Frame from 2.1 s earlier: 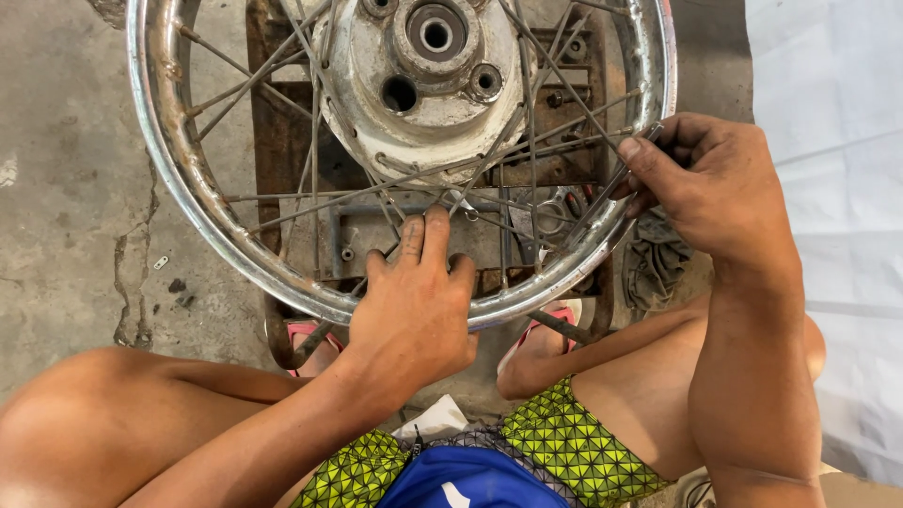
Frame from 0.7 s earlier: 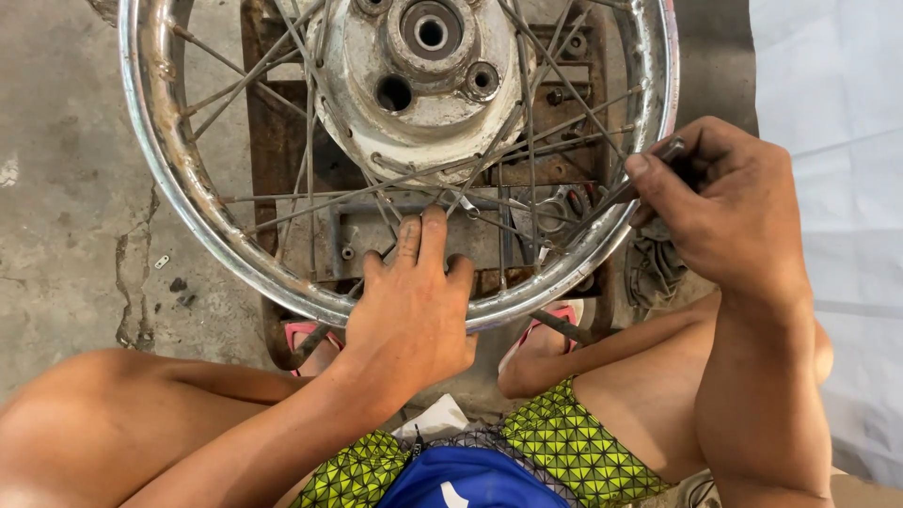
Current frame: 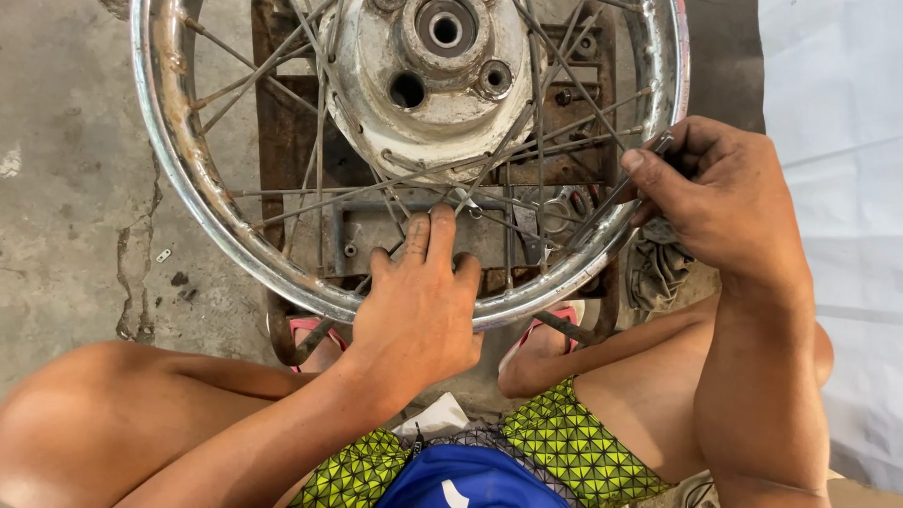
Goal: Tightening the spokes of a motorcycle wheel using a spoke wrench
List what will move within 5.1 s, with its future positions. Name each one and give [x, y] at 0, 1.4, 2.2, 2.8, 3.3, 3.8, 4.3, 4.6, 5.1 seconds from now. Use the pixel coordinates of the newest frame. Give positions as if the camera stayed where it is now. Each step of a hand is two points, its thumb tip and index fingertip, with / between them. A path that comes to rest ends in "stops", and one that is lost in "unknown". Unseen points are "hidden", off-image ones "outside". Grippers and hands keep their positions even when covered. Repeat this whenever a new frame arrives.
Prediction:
metal spoke wrench: [615, 195] [617, 264] [613, 195] [538, 296] [622, 206] [615, 199] [600, 208] [595, 243] [576, 285]
right hand: [636, 164]/[637, 161] [615, 276]/[641, 247] [625, 165]/[630, 163] [526, 321]/[538, 315] [636, 183]/[647, 187] [626, 169]/[627, 171] [601, 197]/[618, 198] [568, 254]/[593, 252] [572, 301]/[583, 291]

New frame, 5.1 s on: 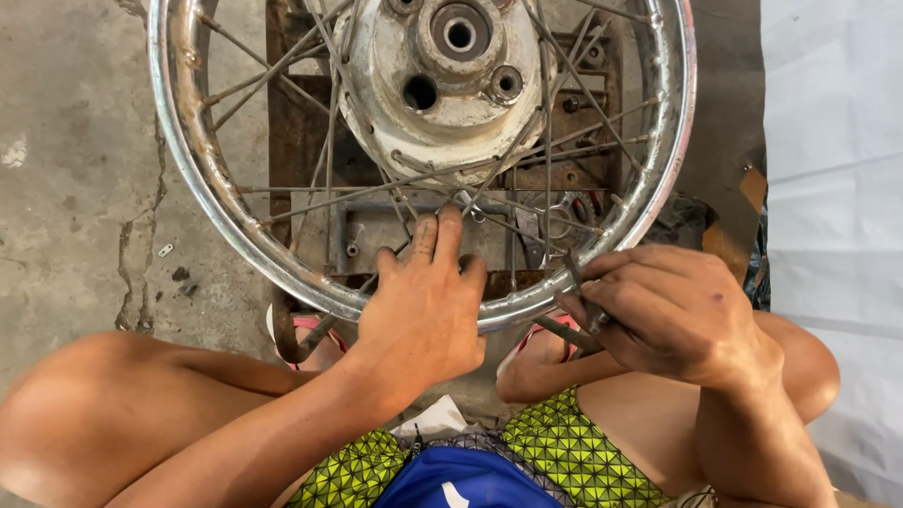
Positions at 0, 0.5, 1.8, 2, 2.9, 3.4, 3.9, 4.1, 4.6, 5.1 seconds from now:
metal spoke wrench: [581, 289] [624, 250] [676, 98] [676, 135] [683, 155] [681, 169] [598, 257] [618, 257] [704, 173] [681, 171]
spoked motorcycle wheel: [442, 61] [440, 60] [461, 67] [461, 67] [423, 81] [425, 79] [431, 72] stops
left hand: [469, 318]/[451, 276] [467, 317]/[451, 278] [488, 288]/[437, 198] [522, 313]/[542, 222] [472, 315]/[529, 236] [477, 318]/[533, 237] [469, 314]/[531, 232] [473, 313]/[530, 234] [473, 318]/[526, 235] [474, 324]/[524, 235]
right hand: [578, 305]/[589, 295] [626, 239]/[648, 246] [683, 71]/[713, 68] [681, 121]/[697, 104] [694, 146]/[708, 133] [691, 161]/[688, 171] [568, 297]/[588, 286] [584, 315]/[602, 290] [779, 140]/[749, 168] [753, 133]/[726, 154]

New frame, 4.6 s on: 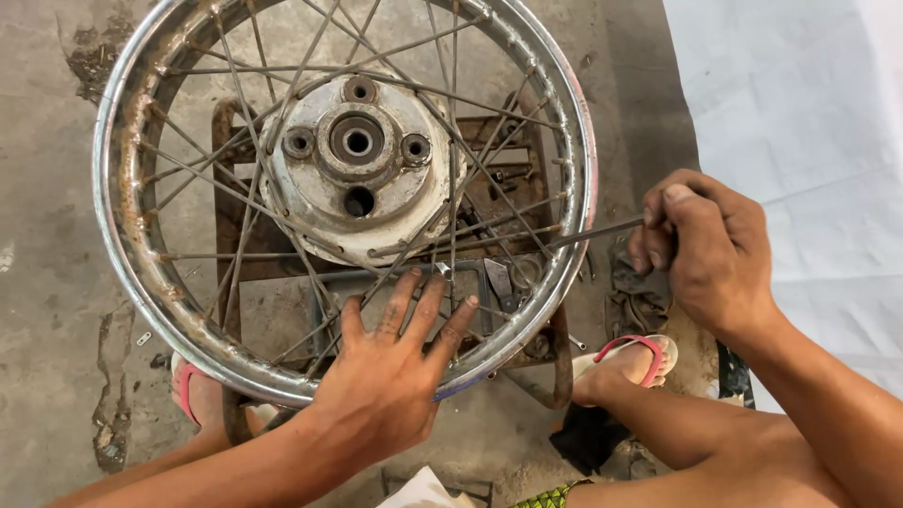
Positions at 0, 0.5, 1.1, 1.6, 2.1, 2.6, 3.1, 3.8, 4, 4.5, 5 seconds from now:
metal spoke wrench: [615, 229] [602, 225] [602, 230] [581, 293] [610, 226] [602, 216] [529, 298] [613, 269] [618, 209] [611, 211] [578, 253]
right hand: [676, 193]/[653, 221] [660, 184]/[637, 206] [624, 223]/[613, 224] [579, 319]/[582, 316] [666, 199]/[634, 207] [647, 188]/[616, 195] [523, 360]/[504, 328] [622, 261]/[632, 266] [700, 189]/[661, 194] [662, 174]/[632, 191] [582, 272]/[576, 264]

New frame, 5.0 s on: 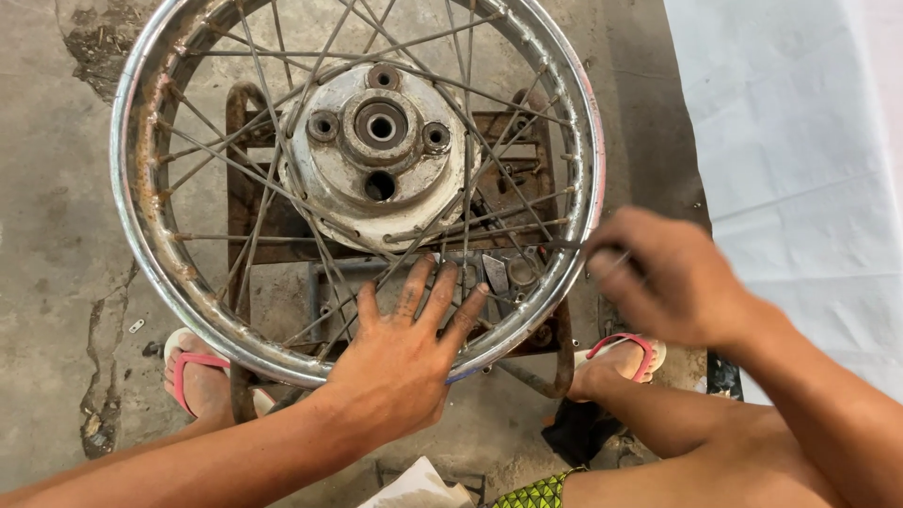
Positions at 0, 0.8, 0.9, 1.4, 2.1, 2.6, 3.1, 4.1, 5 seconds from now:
metal spoke wrench: [593, 250] [635, 217] [631, 220] [613, 215] [609, 253] [584, 235] [567, 251] [544, 279] [527, 292]
spoked motorcycle wheel: [372, 141] [374, 141] [371, 140] [373, 140] [373, 139] [372, 141] [373, 143] [373, 144] [397, 172]
left hand: [438, 376]/[474, 289] [438, 374]/[474, 287] [438, 375]/[474, 286] [442, 376]/[475, 288] [437, 375]/[475, 286] [439, 374]/[476, 287] [439, 369]/[478, 287] [452, 377]/[469, 275] [451, 386]/[442, 272]
right hand: [596, 268]/[590, 260] [692, 203]/[659, 216] [687, 193]/[651, 206] [659, 176]/[630, 202] [652, 256]/[616, 258] [624, 186]/[599, 220] [576, 227]/[567, 243] [550, 243]/[538, 281] [500, 333]/[517, 341]

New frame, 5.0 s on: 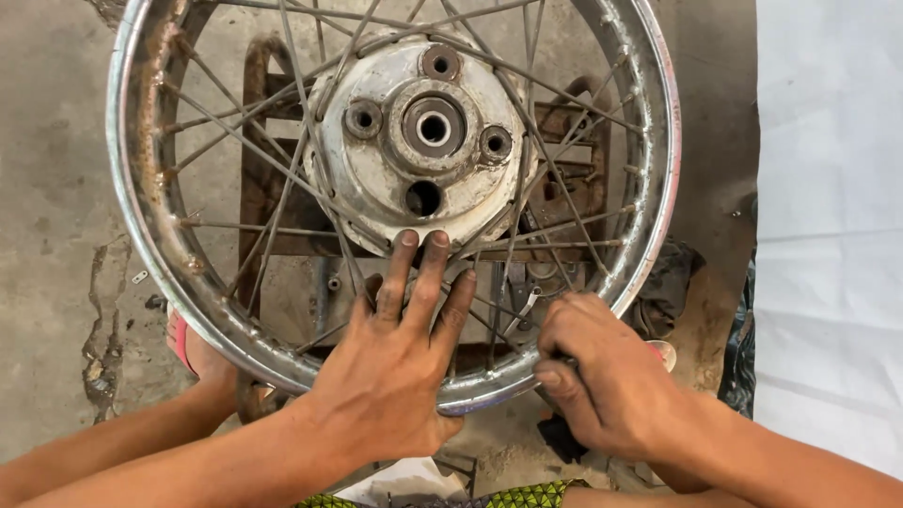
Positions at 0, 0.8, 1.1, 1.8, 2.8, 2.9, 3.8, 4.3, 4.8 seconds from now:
metal spoke wrench: [571, 313] [554, 315] [634, 301] [648, 240] [644, 261] [643, 267] [646, 247] [606, 300] [516, 360]
spoked motorcycle wheel: [416, 141] [391, 141] [390, 130] [399, 129] [403, 135] [402, 135] [400, 131] [404, 137] [398, 129]
left hand: [467, 395]/[466, 270] [474, 407]/[469, 277] [481, 407]/[475, 270] [478, 396]/[467, 269] [473, 386]/[462, 272] [471, 388]/[461, 272] [477, 387]/[463, 273] [473, 393]/[460, 274] [470, 399]/[465, 280]
right hand: [537, 365]/[553, 368] [485, 384]/[513, 360] [638, 319]/[635, 345] [709, 178]/[678, 173] [706, 230]/[698, 221] [711, 249]/[699, 238] [751, 157]/[723, 163] [656, 313]/[672, 353] [510, 360]/[557, 396]

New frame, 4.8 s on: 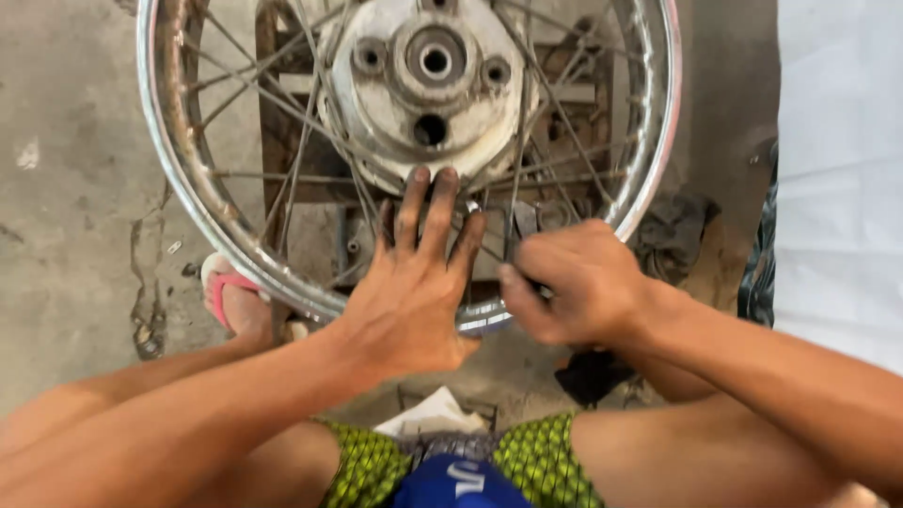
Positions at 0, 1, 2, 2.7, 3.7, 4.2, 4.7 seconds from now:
metal spoke wrench: [519, 268] [537, 252] [537, 254] hidden [638, 184] [644, 188] [632, 179]
spoked motorcycle wheel: [425, 79] [419, 65] [407, 68] [413, 62] stops
left hand: [475, 327]/[476, 215] [406, 338]/[435, 223] [407, 312]/[427, 242] [407, 308]/[421, 271] stops
right hand: [514, 270]/[553, 296] [462, 326]/[472, 270] [465, 345]/[489, 284] [499, 362]/[477, 356] [710, 114]/[663, 139] [688, 137]/[681, 139] [668, 122]/[676, 106]

